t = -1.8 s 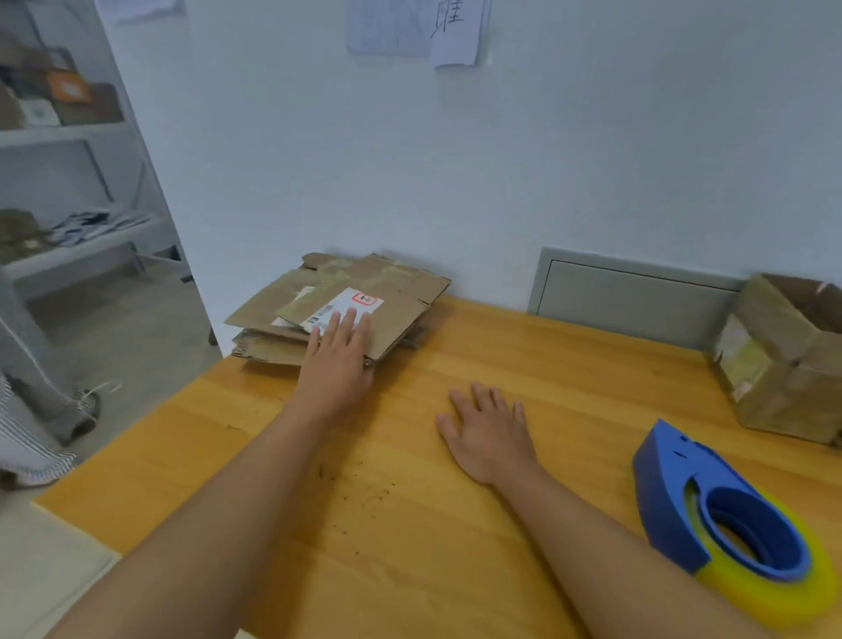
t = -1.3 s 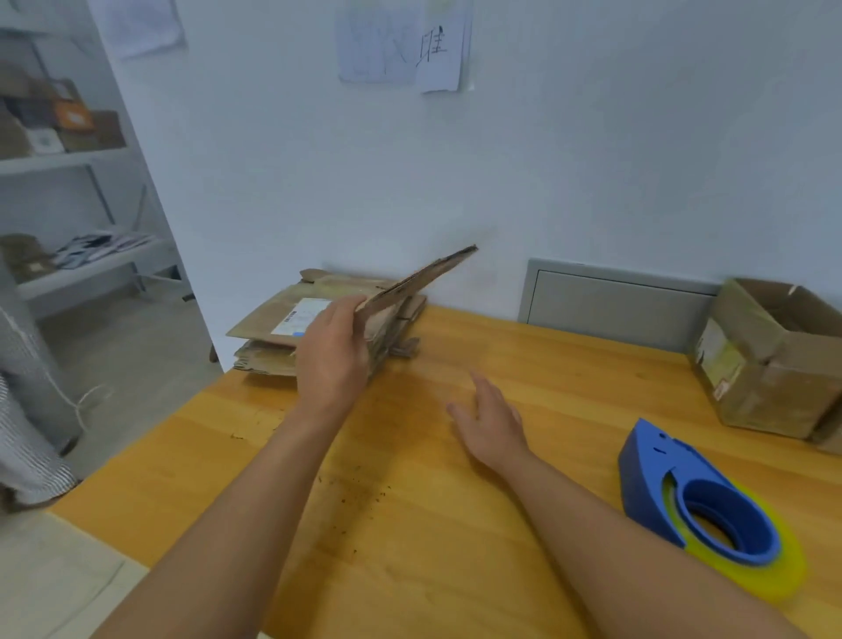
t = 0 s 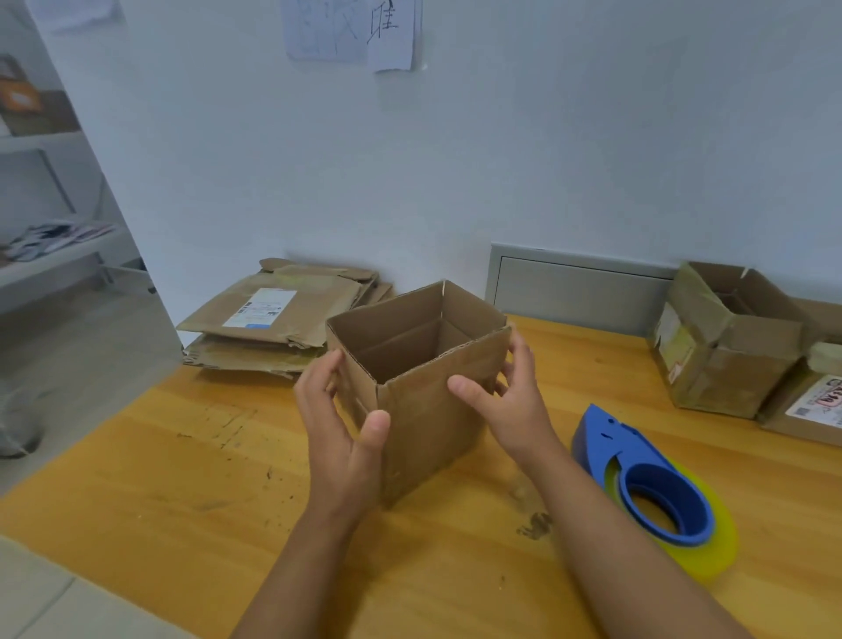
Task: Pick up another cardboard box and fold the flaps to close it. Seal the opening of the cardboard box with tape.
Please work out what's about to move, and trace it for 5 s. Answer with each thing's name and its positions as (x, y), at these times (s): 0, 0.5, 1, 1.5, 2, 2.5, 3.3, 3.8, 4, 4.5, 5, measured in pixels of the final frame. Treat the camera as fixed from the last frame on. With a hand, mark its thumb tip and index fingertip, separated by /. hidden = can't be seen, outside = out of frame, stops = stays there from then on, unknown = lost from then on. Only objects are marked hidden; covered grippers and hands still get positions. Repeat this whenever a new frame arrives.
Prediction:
small brown cardboard box: (418, 389) (443, 379) (444, 381) (437, 387) (436, 395) (434, 392) (492, 381) (500, 382) (503, 383) (503, 382) (514, 404)
blue tape dispenser with yellowish tape roll: (654, 493) (654, 493) (654, 493) (654, 493) (654, 493) (654, 493) (640, 480) (637, 416) (649, 419) (636, 408) (558, 294)
left hand: (374, 401)/(341, 347) (410, 364)/(388, 318) (382, 363)/(401, 368) (381, 366)/(394, 352) (394, 361)/(399, 319) (408, 365)/(413, 344) (489, 377)/(451, 328) (491, 371)/(466, 337) (493, 373)/(469, 338) (482, 379)/(470, 344) (493, 392)/(484, 353)
right hand: (449, 381)/(496, 319) (466, 391)/(509, 336) (502, 357)/(497, 343) (481, 361)/(522, 318) (474, 361)/(470, 346) (430, 401)/(426, 335) (579, 476)/(606, 404) (671, 393)/(653, 367) (696, 392)/(672, 370) (636, 393)/(666, 347) (577, 270)/(589, 231)

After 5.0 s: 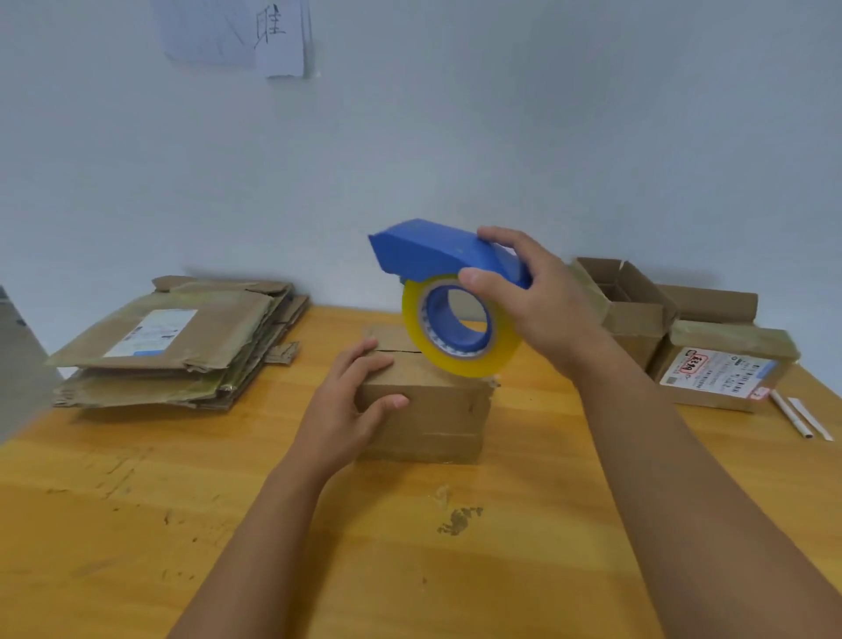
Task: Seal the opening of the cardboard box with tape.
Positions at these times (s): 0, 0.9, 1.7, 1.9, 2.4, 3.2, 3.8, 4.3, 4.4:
blue tape dispenser with yellowish tape roll: (450, 296) (430, 299) (445, 290) (446, 290) (439, 308) (418, 314) (425, 309) stops
left hand: (403, 397)/(394, 358) (314, 299)/(366, 319) (360, 311)/(362, 298) (349, 310)/(351, 300) (339, 329)/(337, 337) (352, 347)/(329, 346) (396, 361)/(373, 322) (397, 374)/(379, 328) (394, 376)/(382, 333)
right hand: (464, 272)/(474, 235) (451, 266)/(440, 242) (450, 263)/(440, 233) (445, 262)/(434, 232) (438, 272)/(424, 251) (431, 274)/(424, 254) (430, 268)/(428, 243) (433, 271)/(428, 249) (435, 273)/(428, 252)

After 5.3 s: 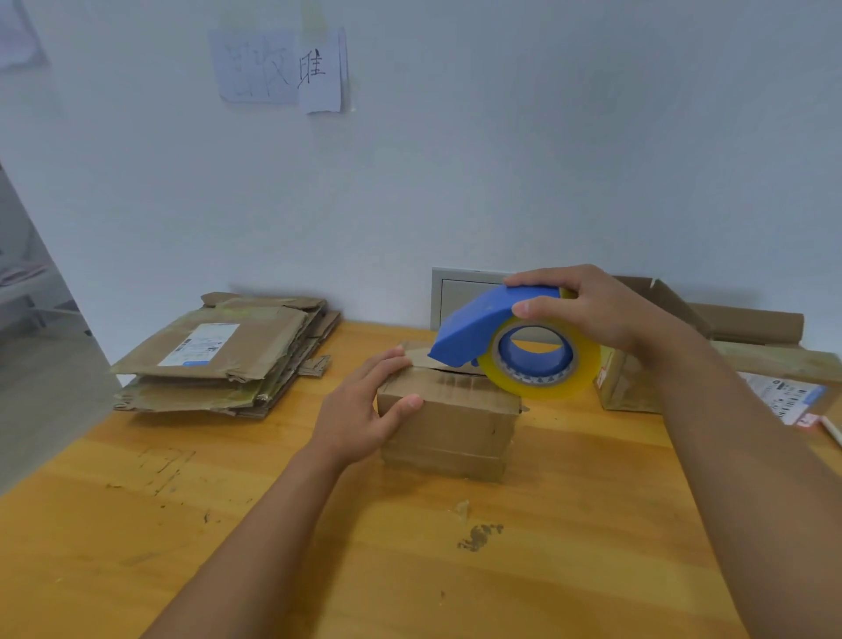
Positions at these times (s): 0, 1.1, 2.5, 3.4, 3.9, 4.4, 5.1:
small brown cardboard box: (450, 415) (458, 416) (454, 402) (458, 395) (461, 394) (463, 396) (472, 397)
blue tape dispenser with yellowish tape roll: (520, 340) (523, 339) (577, 383) (596, 408) (601, 435) (612, 438) (623, 438)
left hand: (418, 393)/(411, 356) (451, 413)/(439, 355) (503, 435)/(481, 354) (498, 408)/(498, 356) (513, 417)/(517, 367) (503, 393)/(520, 367) (515, 410)/(530, 372)
right hand: (516, 305)/(501, 287) (515, 303)/(505, 285) (585, 359)/(575, 324) (615, 397)/(613, 352) (621, 432)/(618, 385) (641, 438)/(632, 389) (624, 400)/(604, 369)

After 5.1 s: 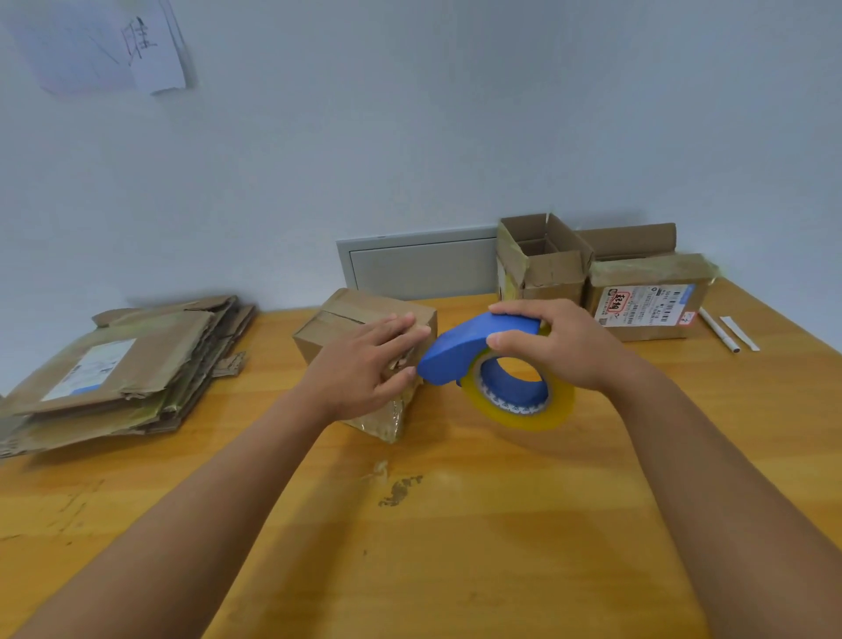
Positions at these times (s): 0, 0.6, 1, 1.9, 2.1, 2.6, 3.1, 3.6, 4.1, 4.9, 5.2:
small brown cardboard box: (368, 361) (356, 360) (354, 356) (352, 348) (353, 348) (363, 353) (345, 357) (328, 371) stops
blue tape dispenser with yellowish tape roll: (503, 369) (490, 365) (473, 362) (478, 366) (478, 366) (477, 344) (409, 319) (398, 316) (382, 319) (451, 323) (466, 323)
left hand: (412, 365)/(425, 325) (405, 335)/(411, 327) (403, 348)/(395, 325) (376, 339)/(377, 325) (374, 338)/(378, 318) (361, 358)/(374, 331) (353, 354)/(358, 323) (311, 296)/(343, 329) (297, 317)/(307, 320) (280, 334)/(281, 344) (294, 339)/(296, 349)
right hand: (494, 333)/(482, 308) (481, 337)/(505, 308) (461, 357)/(493, 324) (472, 362)/(503, 331) (472, 362)/(504, 331) (481, 338)/(507, 305) (436, 291)/(436, 255) (433, 279)/(417, 250) (407, 292)/(393, 245) (462, 287)/(440, 261) (471, 288)/(449, 266)

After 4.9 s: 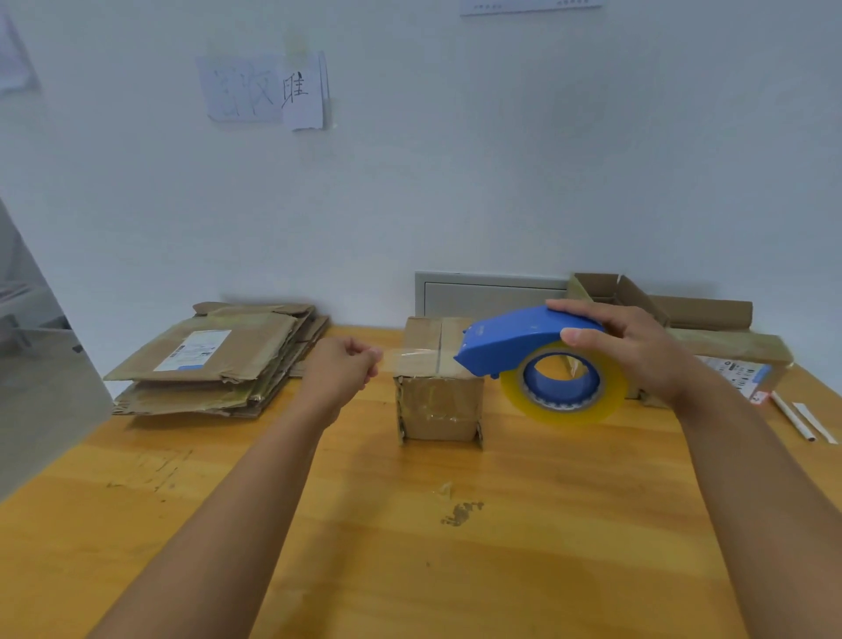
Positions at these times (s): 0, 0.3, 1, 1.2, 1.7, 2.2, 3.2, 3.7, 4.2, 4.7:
small brown cardboard box: (438, 382) (438, 382) (438, 382) (438, 382) (436, 373) (431, 370) (439, 370) (447, 373) (444, 368) (449, 365)
blue tape dispenser with yellowish tape roll: (547, 362) (557, 365) (547, 381) (551, 384) (537, 387) (530, 389) (557, 390) (564, 391) (555, 400) (543, 405)
left hand: (376, 348)/(376, 357) (386, 354)/(386, 364) (401, 354)/(370, 353) (389, 353)/(370, 361) (410, 393)/(415, 365) (452, 386)/(442, 362) (456, 385)/(447, 363) (460, 396)/(455, 364) (479, 375)/(461, 363) (474, 377)/(462, 373)
right hand: (564, 333)/(543, 307) (568, 334)/(547, 312) (561, 357)/(540, 332) (567, 359)/(545, 335) (554, 364)/(536, 336) (545, 364)/(532, 339) (578, 369)/(562, 339) (551, 344)/(538, 339) (560, 378)/(567, 356) (543, 399)/(567, 375)

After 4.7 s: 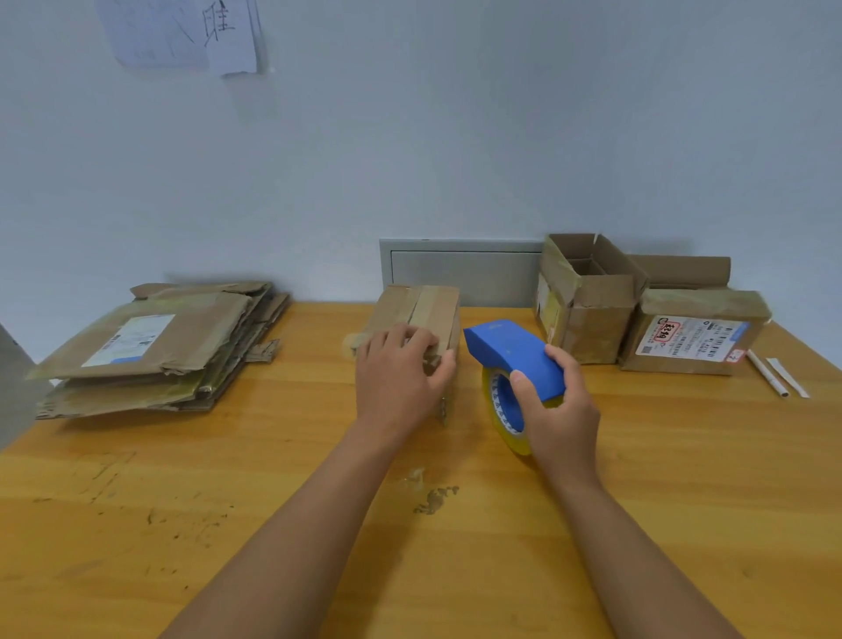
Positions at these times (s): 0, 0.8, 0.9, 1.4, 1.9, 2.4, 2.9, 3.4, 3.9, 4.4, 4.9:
left hand: (444, 354)/(431, 350) (431, 373)/(398, 340) (434, 374)/(400, 339) (434, 367)/(401, 333) (440, 350)/(410, 330) (445, 337)/(430, 330) (439, 333)/(430, 329) (425, 351)/(418, 335) (404, 356)/(402, 339) (397, 368)/(399, 337) (414, 361)/(412, 331)

